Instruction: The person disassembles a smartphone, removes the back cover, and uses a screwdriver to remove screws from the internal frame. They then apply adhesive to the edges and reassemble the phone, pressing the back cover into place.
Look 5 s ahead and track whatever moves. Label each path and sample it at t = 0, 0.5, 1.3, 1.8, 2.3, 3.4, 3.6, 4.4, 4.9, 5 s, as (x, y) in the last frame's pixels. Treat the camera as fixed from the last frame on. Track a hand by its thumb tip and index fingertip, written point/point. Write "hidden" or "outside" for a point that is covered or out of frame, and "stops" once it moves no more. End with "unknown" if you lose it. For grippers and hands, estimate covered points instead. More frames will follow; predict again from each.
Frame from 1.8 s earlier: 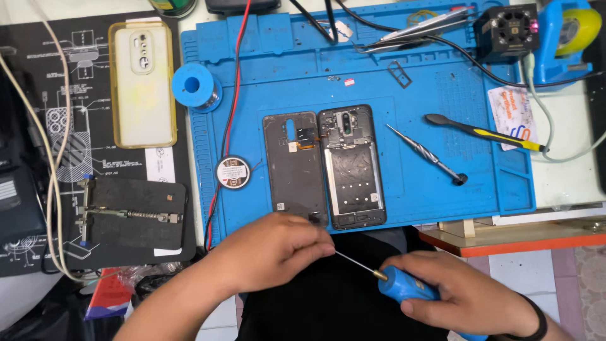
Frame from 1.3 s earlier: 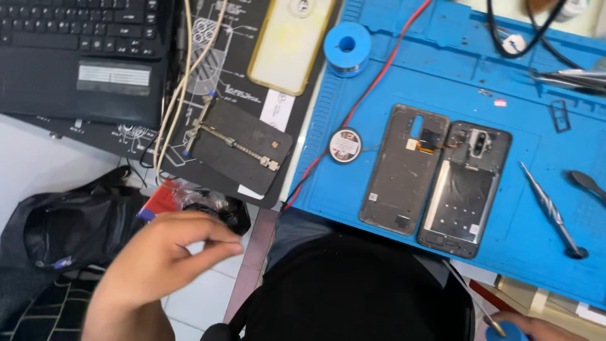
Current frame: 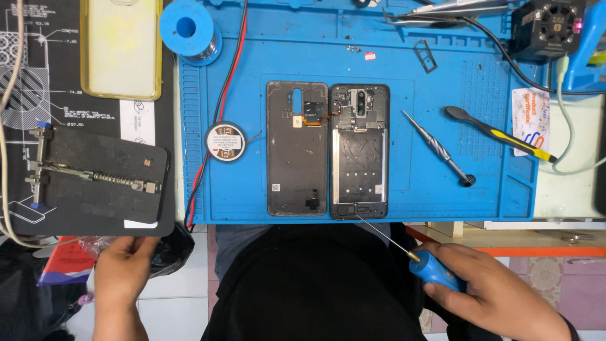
blue electric glue remover tool: (436, 272) (422, 268) (446, 262) (441, 274) (417, 280) (456, 260) (538, 196) outside outside outside
left hand: (159, 227)/(154, 232) (269, 296)/(267, 287) (369, 255)/(374, 212) (363, 260)/(371, 210) (352, 266)/(347, 211) (280, 193)/(278, 183) (252, 173)/(242, 163) (266, 171)/(252, 166) stops
right hand: (430, 290)/(425, 263) (415, 287)/(403, 246) (431, 258)/(428, 217) (424, 266)/(418, 230) (407, 288)/(404, 260) (450, 262)/(459, 217) (536, 209)/(587, 166) outside outside outside

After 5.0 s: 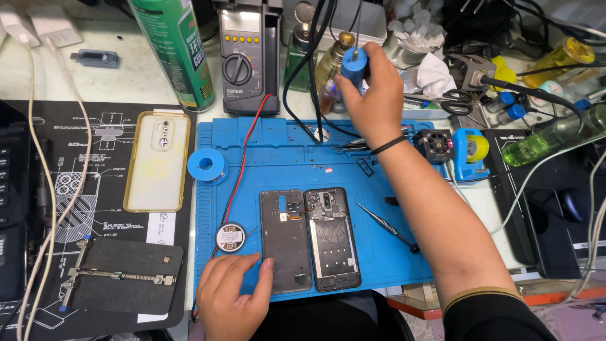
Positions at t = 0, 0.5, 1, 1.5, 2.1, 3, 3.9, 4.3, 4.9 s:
blue electric glue remover tool: (351, 76) (364, 76) (342, 69) (337, 77) (356, 85) (361, 80) stops
small bottle of amber liquid: (328, 98) (328, 98) (328, 98) (328, 98) (328, 98) (328, 98) (302, 102) (305, 101) (307, 98)
right hand: (339, 78)/(362, 53) (368, 57)/(390, 43) (338, 77)/(342, 47) (331, 80)/(331, 49) (344, 84)/(359, 60) (320, 101)/(320, 86) (312, 98)/(309, 95) (321, 105)/(304, 100) (325, 93)/(319, 89)

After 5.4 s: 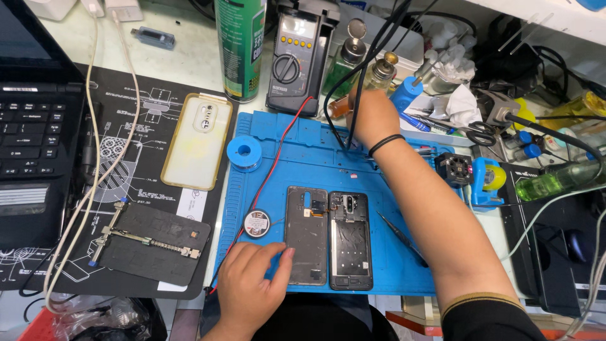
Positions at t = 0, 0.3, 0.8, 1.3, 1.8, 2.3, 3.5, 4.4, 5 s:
silver precision screwdriver: (402, 239) (402, 239) (402, 239) (402, 239) (402, 239) (402, 239) (402, 236) (370, 158) (392, 199)
left hand: (288, 252)/(282, 249) (289, 253)/(283, 249) (289, 252)/(282, 248) (288, 253)/(281, 249) (295, 334)/(276, 327) (299, 244)/(284, 245) (305, 256)/(295, 241) outside/(290, 306) (342, 218)/(321, 173)
right hand: (351, 112)/(351, 107) (339, 109)/(336, 96) (345, 81)/(344, 74) (361, 103)/(357, 96) (374, 144)/(378, 138) (467, 260)/(458, 249) (420, 261)/(426, 250) (372, 182)/(374, 171) (394, 231)/(391, 219)

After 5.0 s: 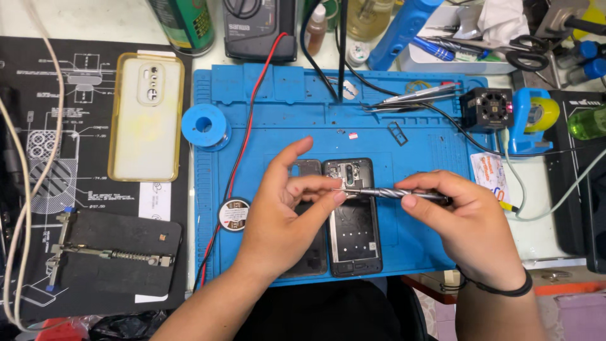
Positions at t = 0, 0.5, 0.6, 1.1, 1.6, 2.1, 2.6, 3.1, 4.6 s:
silver precision screwdriver: (398, 193) (429, 220) (428, 226) (428, 231) (418, 251) (421, 259) (419, 265) (406, 271) (389, 153)
left hand: (339, 199)/(309, 143) (349, 226)/(356, 160) (350, 228)/(356, 163) (344, 224)/(356, 167) (349, 247)/(348, 181) (350, 253)/(346, 186) (350, 257)/(348, 193) (353, 259)/(358, 200) (373, 326)/(370, 254)
right hand: (407, 202)/(403, 187) (433, 231)/(432, 217) (431, 236)/(430, 222) (426, 245)/(427, 228) (417, 262)/(420, 242) (417, 267)/(421, 248) (417, 273)/(421, 254) (403, 284)/(410, 270) (393, 154)/(403, 142)

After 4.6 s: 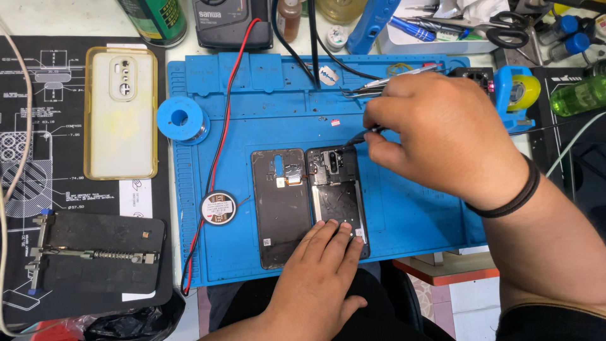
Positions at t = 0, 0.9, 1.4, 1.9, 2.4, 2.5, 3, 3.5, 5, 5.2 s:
silver precision screwdriver: (364, 136) (377, 134) (374, 137) (371, 139) (381, 140) (403, 162) (406, 196) (389, 231) (401, 258) (396, 260)
left hand: (362, 310)/(357, 240) (361, 309)/(355, 240) (359, 309)/(355, 241) (359, 304)/(355, 241) (361, 286)/(353, 249) (335, 266)/(329, 249) (319, 235)/(302, 199) (333, 250)/(303, 187) (360, 297)/(366, 214) (361, 295)/(364, 214)
right hand: (372, 139)/(381, 126) (371, 136)/(380, 119) (371, 143)/(389, 126) (368, 149)/(381, 126) (385, 151)/(397, 130) (403, 173)/(417, 156) (406, 210)/(415, 193) (395, 241)/(401, 225) (420, 277)/(428, 264) (414, 281)/(417, 265)

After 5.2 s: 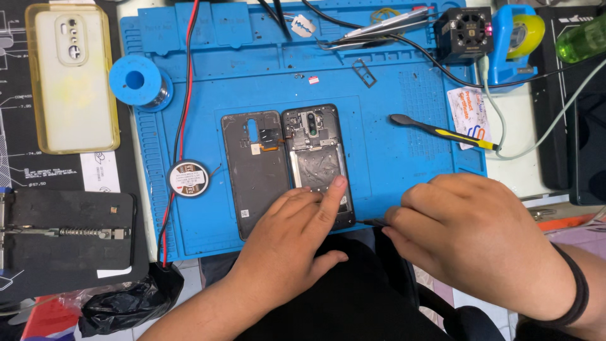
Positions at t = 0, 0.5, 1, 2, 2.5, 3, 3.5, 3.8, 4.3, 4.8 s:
silver precision screwdriver: (377, 223) hidden hidden (360, 224) (361, 208) (361, 186) (318, 166) (355, 199) (359, 224) (372, 230)
left hand: (344, 261)/(342, 176) (314, 242)/(272, 164) (324, 252)/(305, 188) (258, 236)/(230, 193) (241, 225)/(218, 199) (241, 221)/(220, 199) (254, 214)/(217, 173) (284, 239)/(232, 161) (296, 245)/(247, 170) (305, 246)/(250, 173)
right hand: (396, 243)/(399, 227) (397, 252)/(367, 227) (417, 252)/(371, 232) (387, 253)/(398, 233) (409, 252)/(388, 232) (374, 208)/(379, 187) (327, 176)/(329, 159) (366, 209)/(366, 189) (372, 230)/(373, 214) (387, 235)/(389, 220)

